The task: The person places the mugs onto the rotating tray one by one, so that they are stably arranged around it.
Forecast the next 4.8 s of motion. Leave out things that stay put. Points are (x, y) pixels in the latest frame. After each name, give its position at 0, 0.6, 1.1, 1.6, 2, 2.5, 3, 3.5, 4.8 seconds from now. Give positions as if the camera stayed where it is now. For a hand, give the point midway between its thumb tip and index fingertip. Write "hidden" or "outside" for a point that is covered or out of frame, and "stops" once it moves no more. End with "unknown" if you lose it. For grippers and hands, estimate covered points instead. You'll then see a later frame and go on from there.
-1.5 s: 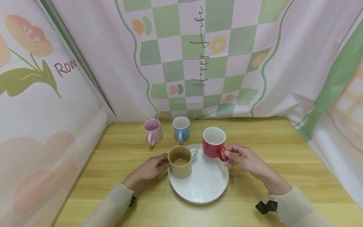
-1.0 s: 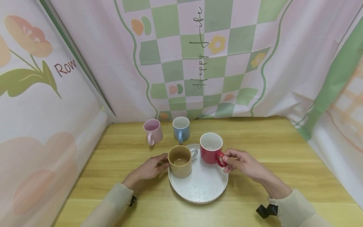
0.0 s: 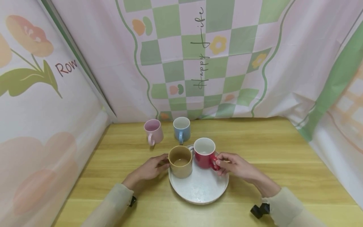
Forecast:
right hand: (224, 165) (222, 165) (221, 163) (220, 160) (220, 159) (221, 157) (221, 155) (221, 154) (228, 153)

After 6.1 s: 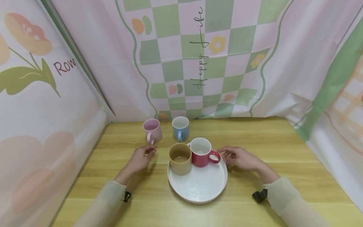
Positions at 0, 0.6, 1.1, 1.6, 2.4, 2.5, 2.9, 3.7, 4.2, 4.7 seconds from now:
red mug with white interior: (201, 152) (202, 153) (203, 153) (205, 154) (206, 154) (206, 154) (208, 156) stops
mustard yellow mug: (180, 158) (181, 157) (182, 156) (183, 155) (183, 154) (184, 154) (186, 153) stops
left hand: (163, 149) (160, 148) (157, 146) (155, 145) (152, 143) (152, 142) (152, 141) (152, 139) (155, 139) (156, 138)

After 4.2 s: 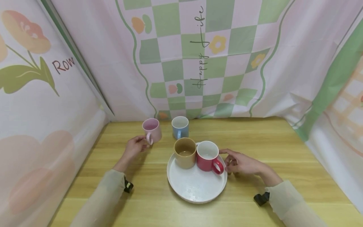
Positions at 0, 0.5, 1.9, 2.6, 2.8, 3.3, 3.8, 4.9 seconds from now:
pink mug: (151, 131) (152, 130) (152, 130) (152, 130) (152, 130) (152, 131) (152, 134) (151, 138)
left hand: (154, 138) (156, 138) (158, 135) (157, 136) (156, 135) (156, 137) (155, 140) (153, 148)

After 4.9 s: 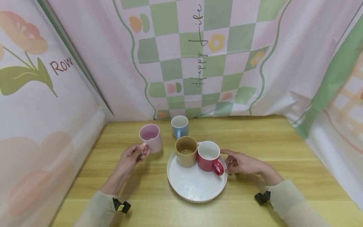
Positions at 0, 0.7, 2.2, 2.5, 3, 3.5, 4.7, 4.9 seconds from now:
pink mug: (151, 138) (155, 143) (173, 159) (178, 162) (187, 167) (194, 169) (203, 175) (204, 176)
left hand: (152, 148) (155, 156) (170, 173) (174, 176) (183, 180) (190, 182) (200, 188) (201, 188)

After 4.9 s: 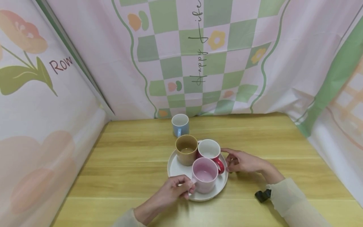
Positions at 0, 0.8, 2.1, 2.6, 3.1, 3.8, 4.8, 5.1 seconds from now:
left hand: (201, 187) (203, 188) (203, 184) (206, 186) (205, 185) (196, 175) (182, 157) (178, 153)

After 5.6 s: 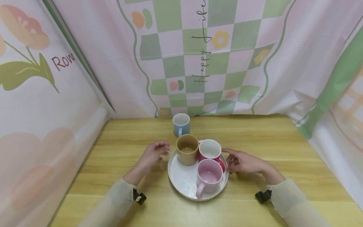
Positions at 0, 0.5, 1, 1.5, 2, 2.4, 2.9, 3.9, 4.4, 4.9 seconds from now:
left hand: (176, 146) (176, 142) (180, 135) (183, 135) (186, 133) (187, 133) (185, 133) (183, 132) (182, 131) (179, 132)

